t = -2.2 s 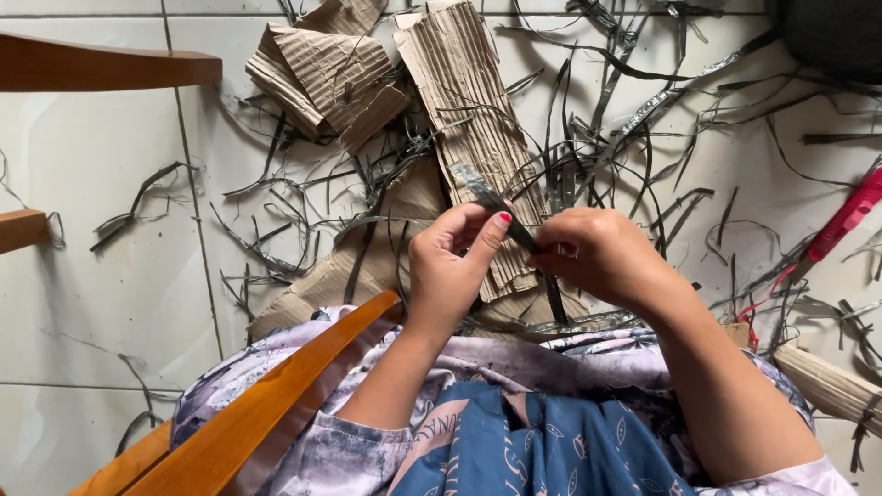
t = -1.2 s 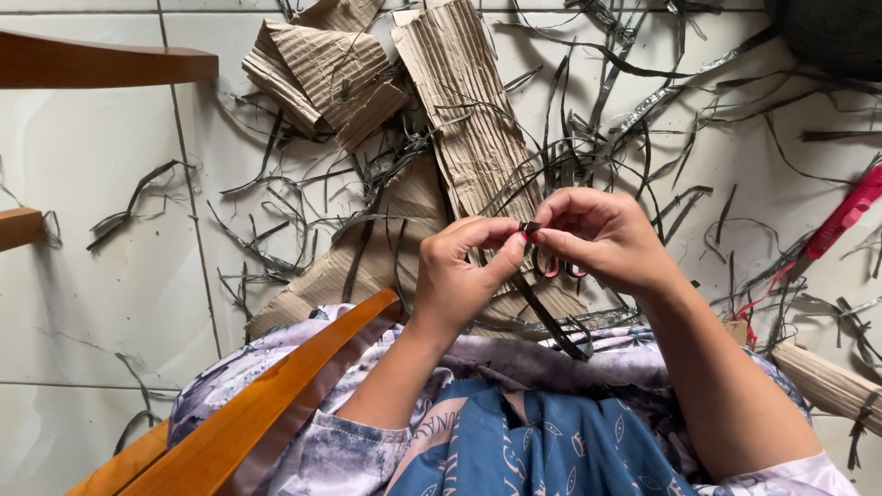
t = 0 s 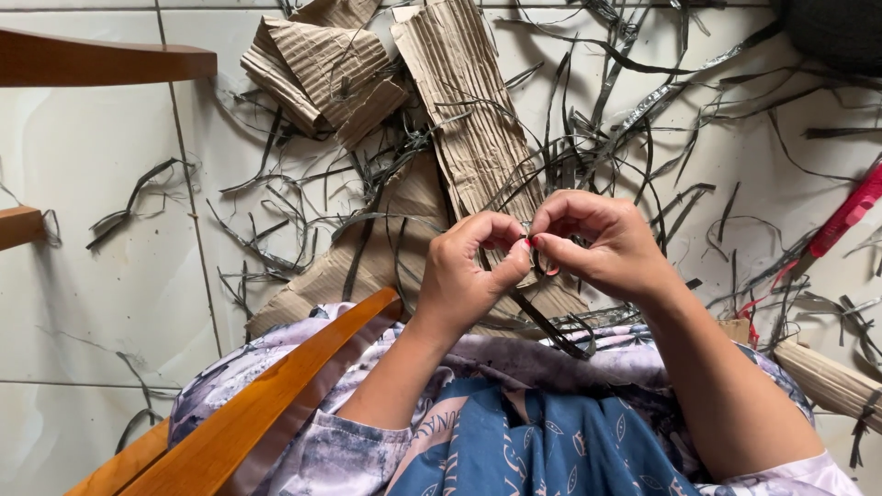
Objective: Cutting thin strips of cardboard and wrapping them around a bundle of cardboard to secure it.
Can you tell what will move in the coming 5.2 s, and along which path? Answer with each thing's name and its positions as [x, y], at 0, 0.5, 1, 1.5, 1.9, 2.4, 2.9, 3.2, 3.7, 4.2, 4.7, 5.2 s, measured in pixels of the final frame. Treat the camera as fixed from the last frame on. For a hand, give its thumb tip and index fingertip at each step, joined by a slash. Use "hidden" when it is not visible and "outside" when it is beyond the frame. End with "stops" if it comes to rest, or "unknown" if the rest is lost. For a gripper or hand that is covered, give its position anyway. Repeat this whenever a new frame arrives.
black plastic raffia strip: [524, 292] [528, 293] [525, 288] [511, 242] [506, 239] [552, 233] [546, 217] [540, 223] [498, 220] [477, 234] [531, 227] [566, 202]
left hand: [530, 247]/[523, 243] [526, 246]/[523, 246] [515, 239]/[518, 241] [451, 195]/[464, 195] [440, 188]/[451, 192] [530, 240]/[509, 201] [519, 244]/[525, 242] [499, 211]/[513, 223] [456, 191]/[474, 213] [434, 188]/[445, 203] [502, 228]/[512, 253] [516, 226]/[536, 236]
right hand: [537, 247]/[538, 241] [532, 245]/[534, 244] [529, 247]/[531, 250] [563, 231]/[556, 233] [540, 267]/[547, 268] [560, 246]/[564, 262] [605, 173]/[607, 209] [604, 157]/[605, 194] [539, 256]/[540, 237] [564, 198]/[557, 216] [585, 161]/[580, 187] [572, 189]/[550, 208]

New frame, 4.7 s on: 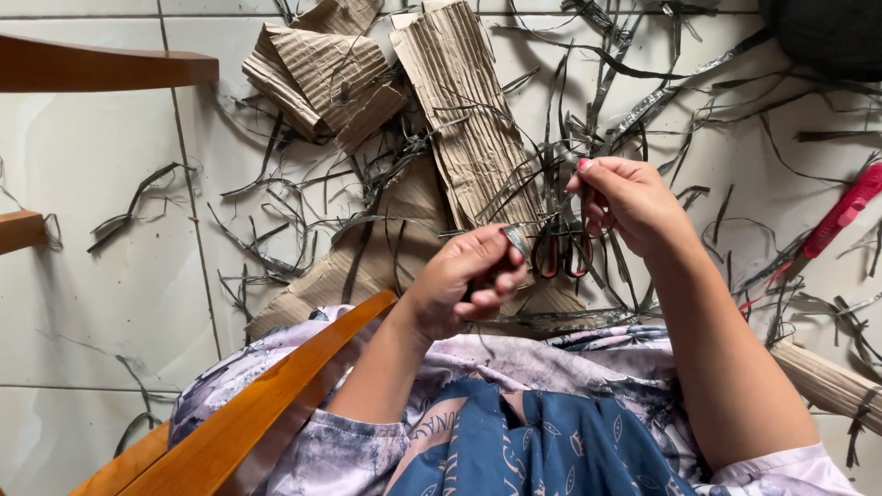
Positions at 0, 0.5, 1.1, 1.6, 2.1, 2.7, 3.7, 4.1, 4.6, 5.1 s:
black plastic raffia strip: [531, 227] [565, 202] [535, 211] [632, 125] hidden hidden hidden hidden hidden hidden
long black plastic raffia strip: hidden hidden hidden hidden hidden [525, 237] [534, 286] stops
left hand: [501, 228]/[511, 253] [515, 226]/[535, 237] [520, 238]/[531, 275] [511, 251]/[501, 225] [459, 225]/[442, 208] [510, 242]/[507, 222] [509, 231]/[521, 231] [510, 230]/[524, 237] [510, 222]/[523, 220] [507, 226]/[514, 215]
right hand: [584, 162]/[579, 188] [570, 190]/[549, 208] [549, 201]/[512, 185] [632, 154]/[648, 118] [568, 208]/[566, 184] [528, 232]/[529, 245] [530, 231]/[523, 210] [533, 228]/[526, 222] [526, 230]/[524, 225] [532, 223]/[528, 225]

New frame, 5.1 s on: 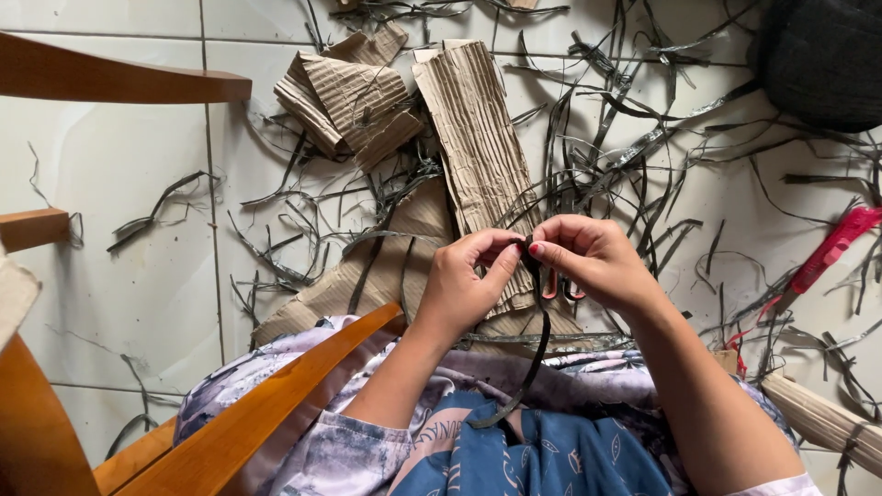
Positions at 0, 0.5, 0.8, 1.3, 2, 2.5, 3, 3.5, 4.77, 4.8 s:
left hand: [513, 249]/[520, 238] [519, 253]/[513, 247] [523, 255]/[514, 245] [517, 255]/[518, 239] [518, 255]/[519, 240] [515, 257]/[519, 227] [516, 258]/[520, 224] [531, 274]/[529, 231] [526, 249]/[523, 240] [525, 248]/[522, 239]
right hand: [536, 246]/[532, 248] [533, 252]/[529, 244] [531, 255]/[527, 249] [535, 251]/[530, 246] [535, 247]/[532, 231] [530, 248]/[523, 235] [538, 250]/[531, 244] [546, 254]/[532, 248] [547, 243]/[545, 231] [547, 243]/[544, 231]

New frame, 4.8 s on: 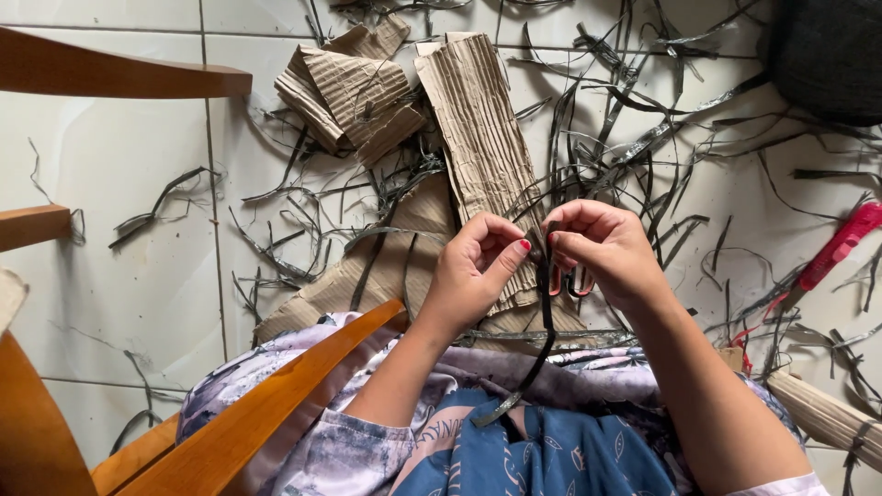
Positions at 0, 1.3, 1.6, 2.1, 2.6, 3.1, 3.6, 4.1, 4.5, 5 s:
long black plastic raffia strip: [546, 310] [530, 284] [530, 255] [531, 228] [588, 274] [535, 270] [529, 276] [537, 271] [547, 251] [558, 238]
left hand: [527, 245]/[524, 236] [539, 254]/[526, 216] [501, 221]/[509, 216] [500, 223]/[514, 234] [482, 372]/[482, 370] [533, 268]/[541, 258] [529, 260]/[511, 206] [523, 250]/[525, 245] [521, 249]/[523, 247] [503, 227]/[509, 232]
right hand: [549, 239]/[546, 227] [544, 244]/[552, 235] [578, 215]/[579, 227] [562, 209]/[561, 226] [678, 151]/[633, 198] [567, 229]/[552, 225] [536, 254]/[535, 230] [531, 256]/[534, 247] [535, 256]/[530, 249] [551, 249]/[553, 252]

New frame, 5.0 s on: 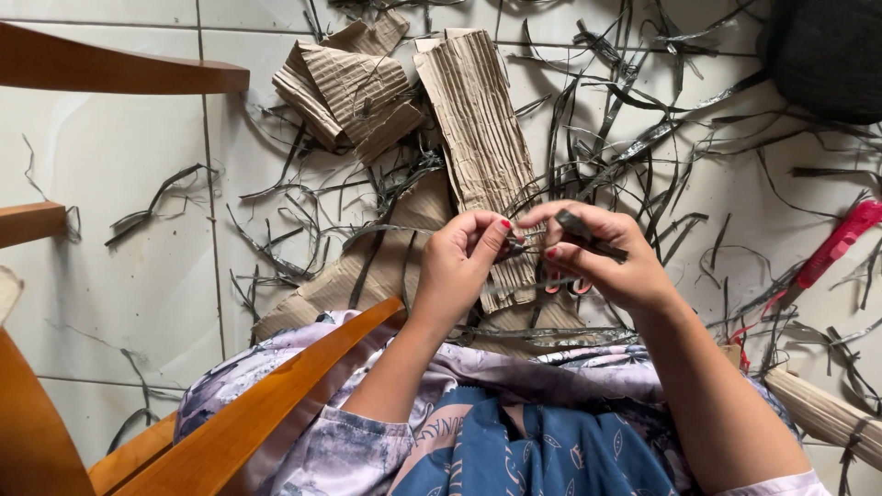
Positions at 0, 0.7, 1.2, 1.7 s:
long black plastic raffia strip: [558, 234] [569, 217] [565, 234] [550, 245]
left hand: [503, 223]/[509, 228] [512, 230]/[510, 234] [519, 269]/[533, 208] [507, 217]/[513, 220]
right hand: [551, 245]/[554, 249] [560, 223]/[561, 230] [544, 241]/[543, 247] [530, 257]/[540, 274]

